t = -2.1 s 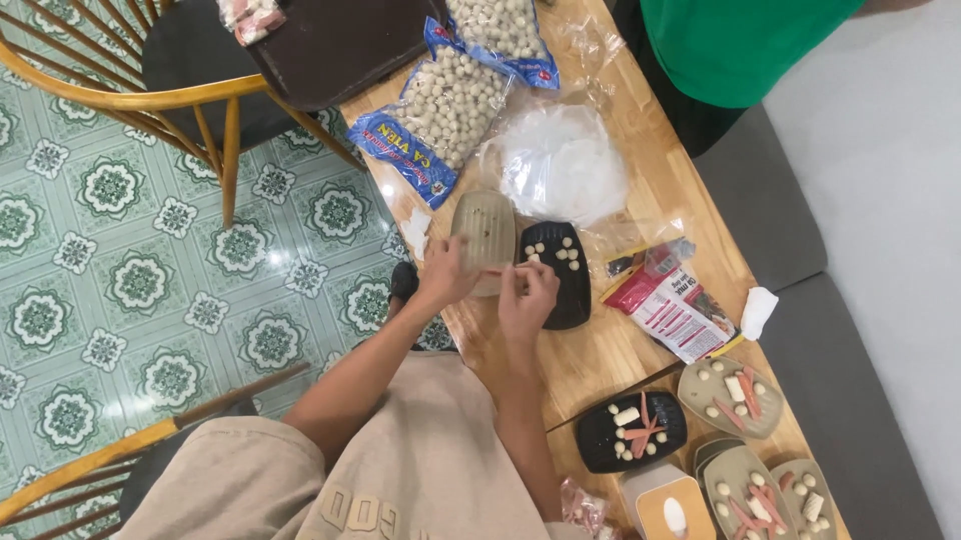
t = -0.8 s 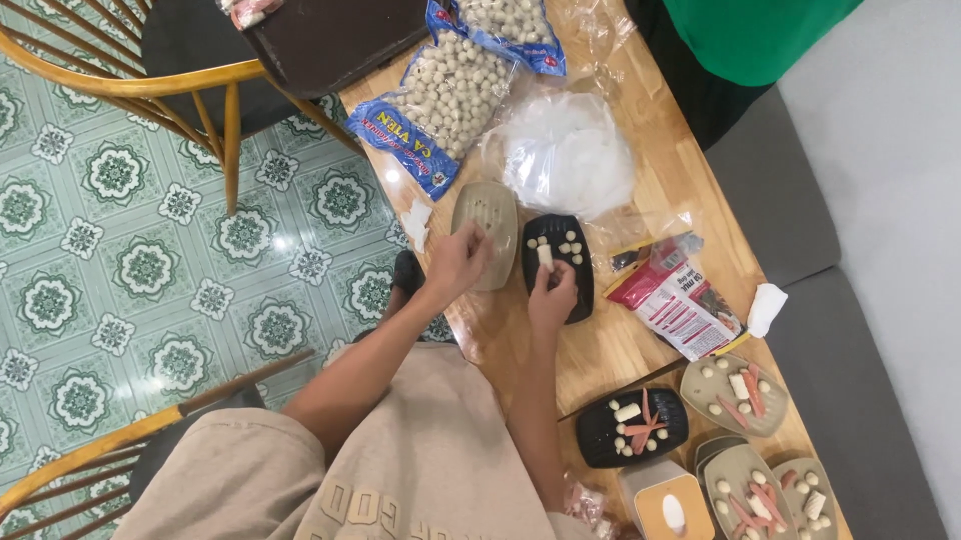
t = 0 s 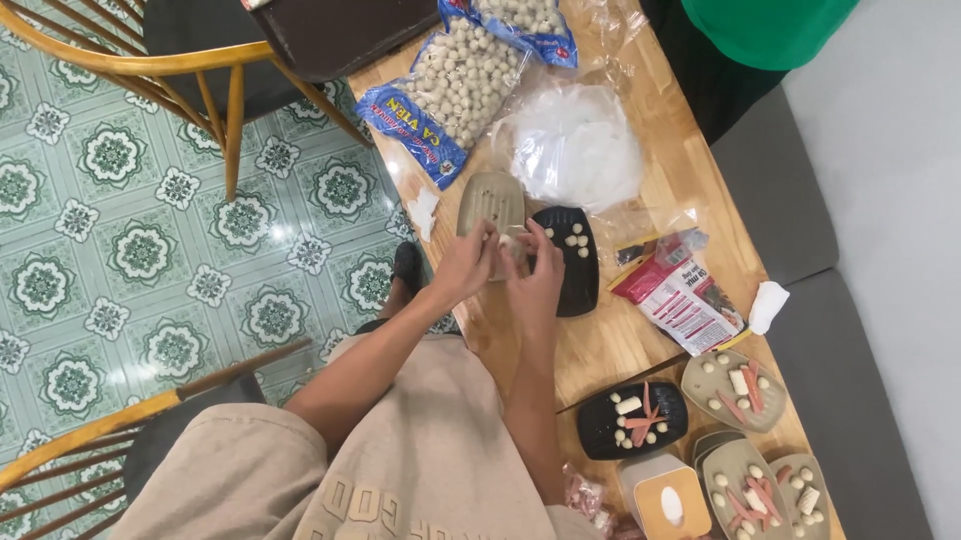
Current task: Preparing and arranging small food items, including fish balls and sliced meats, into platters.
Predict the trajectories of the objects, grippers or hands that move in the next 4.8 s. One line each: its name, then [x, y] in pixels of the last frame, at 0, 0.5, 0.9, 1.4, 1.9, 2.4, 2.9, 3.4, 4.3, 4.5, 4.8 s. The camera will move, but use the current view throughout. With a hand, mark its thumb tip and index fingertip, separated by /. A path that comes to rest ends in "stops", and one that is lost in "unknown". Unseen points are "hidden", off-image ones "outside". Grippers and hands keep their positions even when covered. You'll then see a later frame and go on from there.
small clear plastic bag: [508, 252] [507, 255] [510, 256] [500, 254] [501, 254] [497, 256] [499, 251] [504, 272] [498, 292] [500, 289] [495, 282]
fish ball: [540, 237] [540, 237] [541, 256] [519, 237] hidden hidden hidden hidden hidden hidden hidden
fish ball: [581, 240] [581, 240] [581, 240] [581, 240] [581, 240] [581, 240] [581, 240] [562, 244] [535, 249] [537, 258] hidden
left hand: [494, 237]/[492, 234] [503, 241]/[500, 228] [505, 241]/[503, 226] [500, 236]/[502, 218] [496, 234]/[496, 218] [488, 234]/[488, 220] [483, 228]/[483, 215] [514, 244]/[516, 231] [517, 243]/[521, 226] [512, 252]/[515, 234] [504, 246]/[501, 229]
right hand: [505, 252]/[529, 223] [528, 253]/[540, 233] [528, 259]/[537, 258] [505, 249]/[515, 233] [545, 246]/[558, 235] [532, 240]/[533, 238] [521, 239]/[525, 228] [550, 255]/[578, 236] [535, 258]/[543, 250] [535, 270]/[534, 252] [528, 260]/[533, 251]

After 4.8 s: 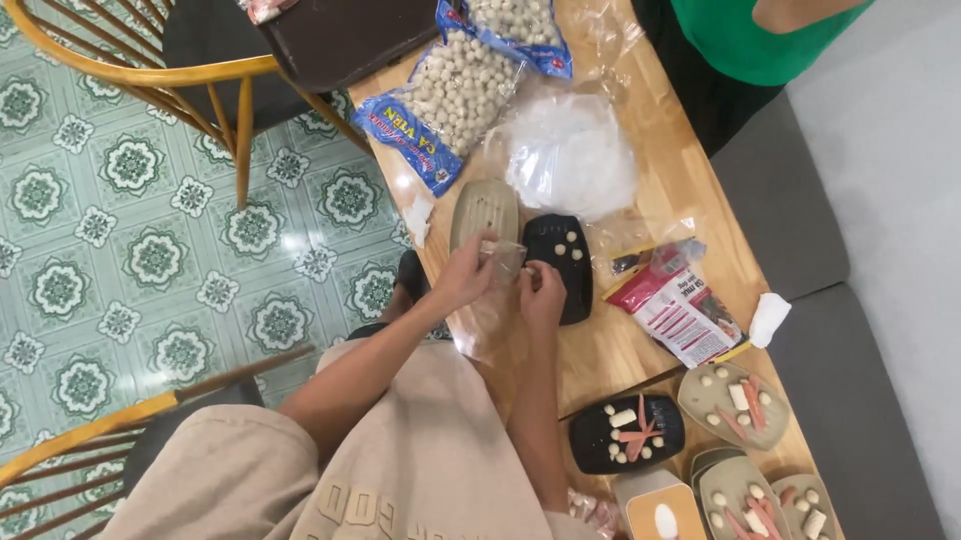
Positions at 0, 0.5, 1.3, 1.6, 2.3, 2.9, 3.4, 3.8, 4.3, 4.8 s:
small clear plastic bag: [490, 293] [483, 282] [478, 286] [480, 280] [474, 274] [472, 278] [471, 291] [476, 296] [475, 290] [469, 286]
fish ball: [560, 249] [560, 249] [538, 259] [531, 262] [476, 250] hidden hidden hidden hidden hidden
left hand: [499, 256]/[496, 240] [484, 257]/[484, 239] [485, 259]/[486, 237] [481, 255]/[485, 235] [474, 259]/[480, 238] [471, 258]/[482, 239] [469, 263]/[479, 239] [478, 264]/[493, 242] [478, 269]/[489, 254] [466, 259]/[477, 222]
right hand: [523, 272]/[528, 263] [492, 270]/[499, 251] [526, 276]/[540, 261] [523, 263]/[534, 258] [482, 258]/[487, 244] [482, 276]/[476, 254] [487, 279]/[481, 267] [472, 292]/[477, 268] [474, 280]/[479, 257] [478, 279]/[485, 253]

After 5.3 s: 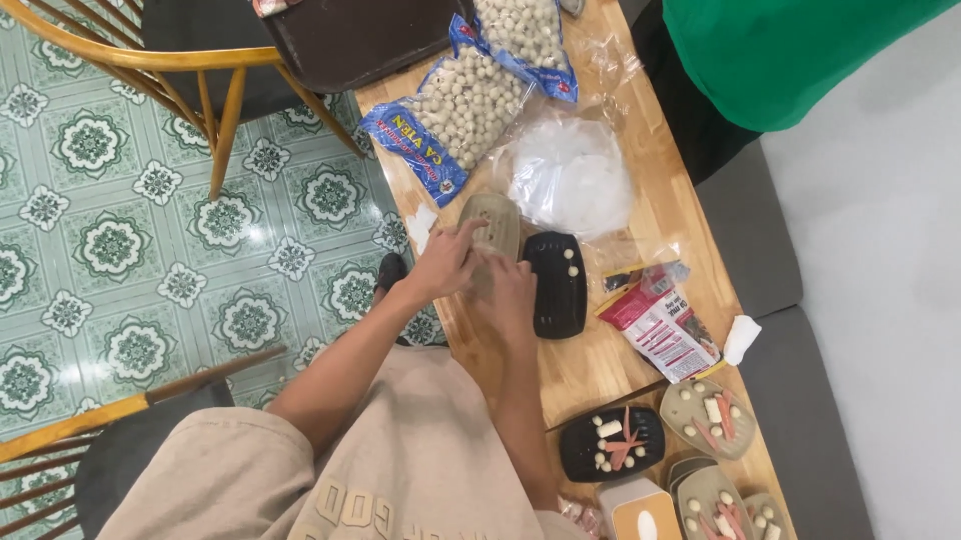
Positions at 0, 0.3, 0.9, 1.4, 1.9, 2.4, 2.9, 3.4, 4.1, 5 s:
small clear plastic bag: [485, 288] [494, 282] [504, 289] [523, 305] [528, 297] [528, 297] [526, 303] [526, 285] [487, 260] [308, 156]
fish ball: [572, 272] [572, 272] [572, 272] hidden hidden hidden [600, 252] hidden hidden hidden
fish ball: [568, 253] [568, 253] [568, 253] [568, 253] [568, 253] [568, 253] [570, 240] [559, 252] [497, 252] hidden
left hand: [472, 257]/[484, 221] [482, 256]/[495, 225] [524, 254]/[528, 239] [556, 259]/[558, 250] [561, 246]/[565, 241] [557, 241]/[560, 239] [544, 246]/[550, 243] [539, 241]/[542, 222] [482, 247]/[496, 222] [300, 145]/[304, 119]
right hand: [472, 292]/[477, 254] [493, 275]/[500, 264] [553, 271]/[557, 264] [572, 263]/[584, 247] [579, 268]/[587, 250] [578, 245]/[603, 224] [572, 250]/[593, 235] [574, 260]/[577, 251] [490, 255]/[504, 237] [307, 163]/[321, 157]

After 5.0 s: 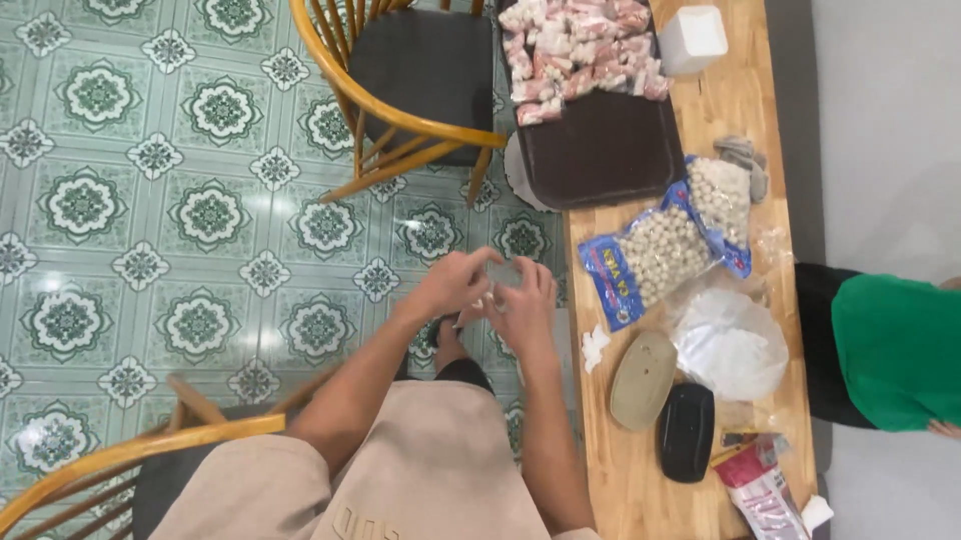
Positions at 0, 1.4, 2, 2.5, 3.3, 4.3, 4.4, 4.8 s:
small clear plastic bag: [488, 294] [500, 117] [501, 121] [519, 129] [532, 131] [529, 136] [526, 132] [529, 121]
left hand: [484, 282]/[498, 262] [474, 138]/[481, 123] [483, 177]/[516, 144] [505, 150]/[515, 143] [518, 146]/[525, 147] [516, 156]/[510, 141] [513, 152]/[505, 138] [517, 142]/[505, 133]
right hand: [487, 300]/[499, 298] [512, 148]/[522, 148] [501, 140]/[518, 143] [556, 147]/[577, 133] [541, 151]/[540, 145] [540, 170]/[534, 162] [540, 165]/[534, 157] [536, 153]/[537, 142]

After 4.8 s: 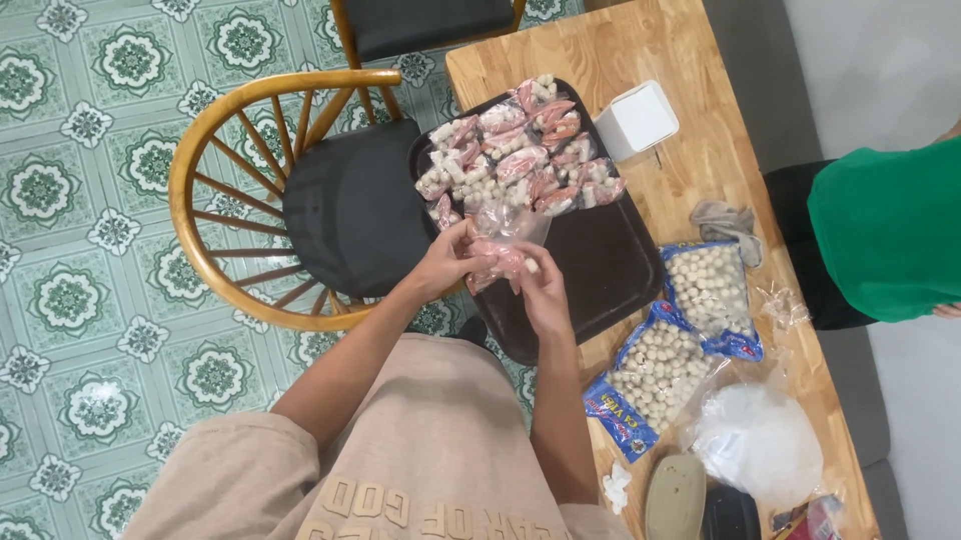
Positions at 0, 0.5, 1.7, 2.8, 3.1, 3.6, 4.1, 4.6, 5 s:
small clear plastic bag: [500, 253] [496, 257] [538, 273] [561, 232] [558, 236] [560, 261] stops
empty beige plate: [676, 499] [676, 499] [676, 499] [676, 499] [676, 499] [676, 499] [676, 499] [676, 499] [663, 531]
left hand: [492, 259]/[477, 247] [496, 254]/[508, 236] [521, 288]/[522, 264] [539, 261]/[539, 264] [555, 279]/[548, 242] [559, 322]/[560, 306] [559, 477]/[564, 472] [590, 463]/[582, 447] [600, 488]/[591, 478]
right hand: [517, 266]/[517, 246] [523, 259]/[521, 251] [550, 276]/[559, 262] [558, 227]/[558, 224] [548, 233]/[554, 232] [572, 302]/[573, 297] [577, 475]/[582, 471] [618, 503]/[626, 498] [662, 534]/[672, 527]

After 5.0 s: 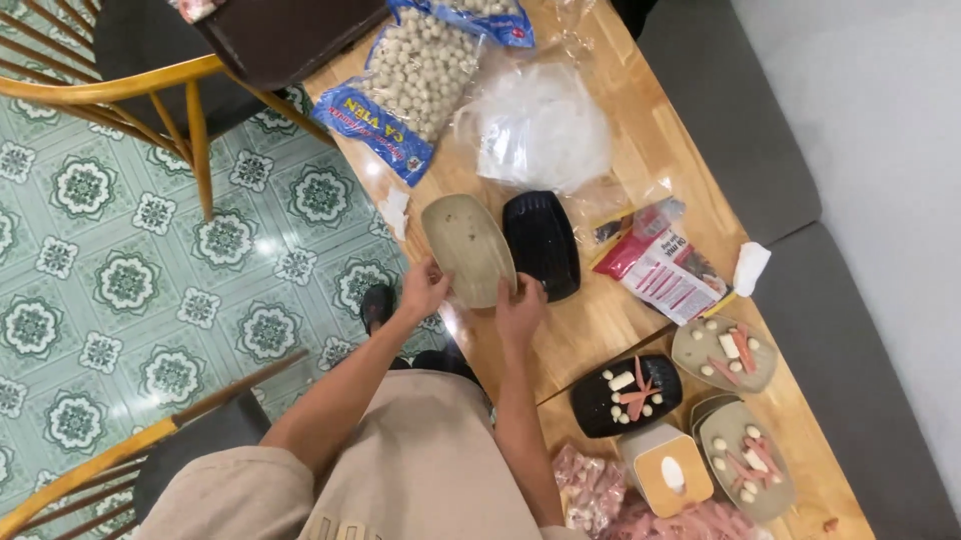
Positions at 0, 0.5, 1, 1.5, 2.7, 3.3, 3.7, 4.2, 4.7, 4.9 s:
empty beige plate: [468, 251] [537, 241] [537, 248] [550, 296] [630, 397] stops
black plate with fish balls and sliced meat: [626, 395] [626, 395] [626, 395] [626, 395] [541, 298] [473, 260] [468, 250] [469, 258] stops
left hand: [451, 273]/[443, 268] [516, 270]/[506, 269] [517, 263]/[510, 266] [499, 294]/[504, 304] [495, 326]/[492, 319] [446, 302]/[444, 291] [424, 248]/[423, 238] [492, 176]/[485, 165] [490, 166]/[484, 162] [487, 158]/[485, 152]
right hand: [502, 281]/[516, 275] [552, 295]/[576, 294] [532, 303]/[540, 300] [537, 330]/[554, 318] [587, 377]/[569, 369] [480, 307]/[480, 303] [472, 274]/[480, 271] [512, 191]/[515, 187] [518, 191]/[520, 185] [518, 190]/[522, 183]

